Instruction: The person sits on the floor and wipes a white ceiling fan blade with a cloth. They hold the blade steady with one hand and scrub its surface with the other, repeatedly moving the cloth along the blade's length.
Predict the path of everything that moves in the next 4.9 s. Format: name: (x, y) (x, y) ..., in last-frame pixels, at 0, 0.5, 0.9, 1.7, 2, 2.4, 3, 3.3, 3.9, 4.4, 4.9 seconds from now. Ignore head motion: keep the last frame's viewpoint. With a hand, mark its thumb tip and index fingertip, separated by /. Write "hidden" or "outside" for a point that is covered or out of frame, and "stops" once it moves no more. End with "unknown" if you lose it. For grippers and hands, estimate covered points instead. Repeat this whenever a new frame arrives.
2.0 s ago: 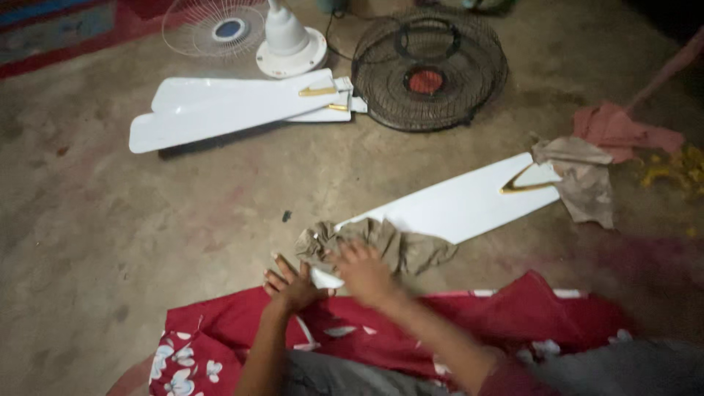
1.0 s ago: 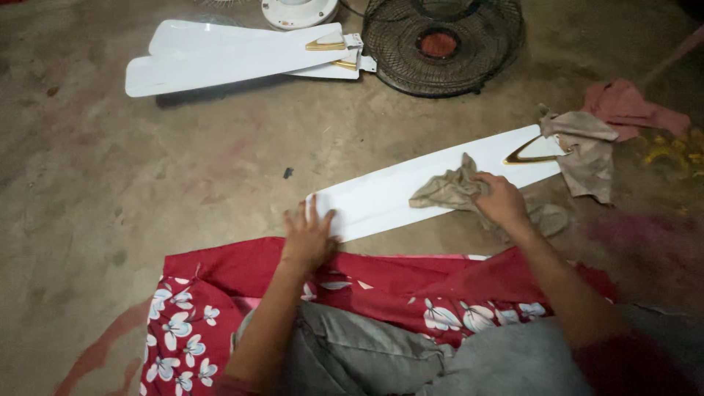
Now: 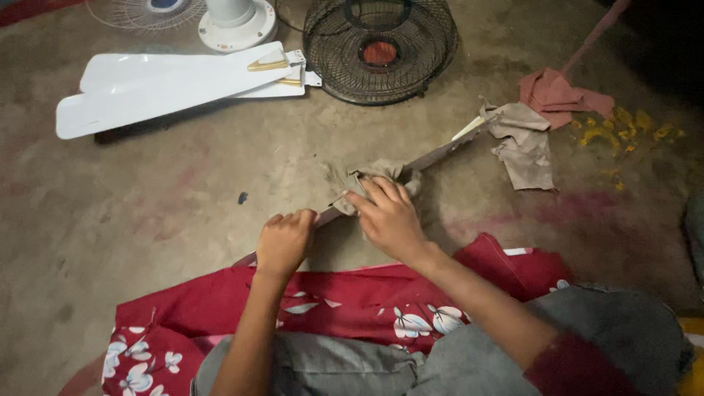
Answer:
white ceiling fan blade: (365, 192) (362, 190) (359, 189) (360, 195) (368, 197) (361, 194) (338, 198) (337, 201) (343, 220) (342, 220) (331, 221)
olive-grey wiping cloth: (372, 185) (425, 158) (376, 202) (373, 187) (425, 158) (382, 189) (388, 188) (393, 181) (374, 216) (433, 180) (435, 167)
left hand: (315, 219)/(308, 220) (315, 212)/(303, 218) (316, 212)/(305, 216) (312, 194)/(304, 203) (332, 201)/(320, 184) (341, 223)/(321, 200) (304, 220)/(288, 204) (334, 216)/(305, 196) (320, 230)/(309, 224) (323, 234)/(315, 211) (329, 222)/(297, 214)
right hand: (366, 211)/(353, 188) (416, 152)/(420, 142) (377, 181)/(380, 179) (375, 196)/(372, 188) (422, 178)/(429, 156) (404, 191)/(395, 171) (414, 203)/(407, 174) (408, 210)/(399, 184) (374, 251)/(352, 227) (466, 162)/(460, 153) (446, 185)/(441, 162)

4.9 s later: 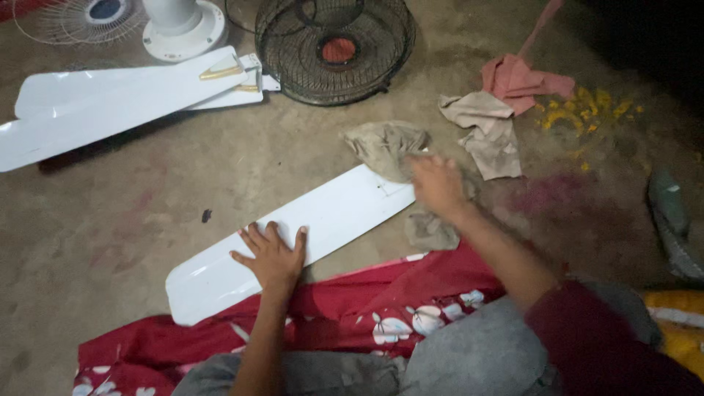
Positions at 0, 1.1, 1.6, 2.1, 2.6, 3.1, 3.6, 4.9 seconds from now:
olive-grey wiping cloth: (407, 165) (432, 162) (448, 173) (448, 177) (457, 179) (436, 139) (348, 221) (339, 223)
left hand: (306, 230)/(273, 225) (308, 227)/(275, 221) (307, 229)/(274, 223) (306, 230)/(274, 224) (307, 231)/(275, 225) (306, 230)/(274, 224) (308, 230)/(277, 223) (291, 242)/(277, 231)
right hand: (419, 182)/(413, 159) (412, 174)/(428, 163) (425, 191)/(420, 159) (422, 181)/(413, 156) (433, 183)/(416, 162) (463, 112)/(465, 108) (349, 231)/(347, 206) (324, 241)/(303, 224)

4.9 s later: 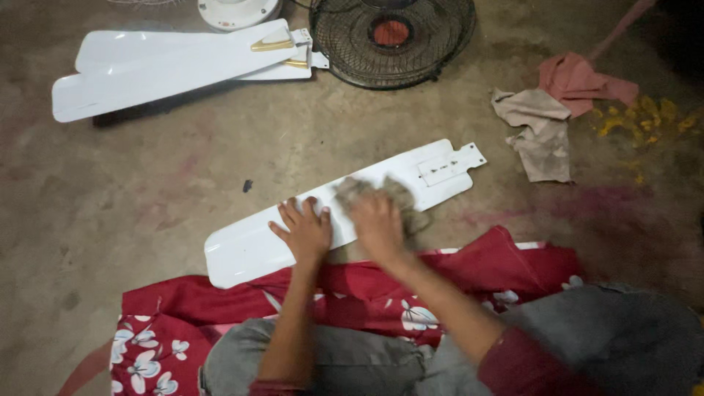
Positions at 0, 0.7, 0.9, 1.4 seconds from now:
white ceiling fan blade: (343, 211) (384, 202) (398, 192) (456, 185)
olive-grey wiping cloth: (376, 202) (334, 216) (391, 193) (411, 213)
left hand: (324, 216)/(311, 204) (270, 252)/(237, 248) (269, 248)/(247, 242) (354, 256)/(320, 209)
right hand: (360, 218)/(341, 200) (308, 241)/(306, 227) (358, 200)/(367, 190) (380, 228)/(386, 218)

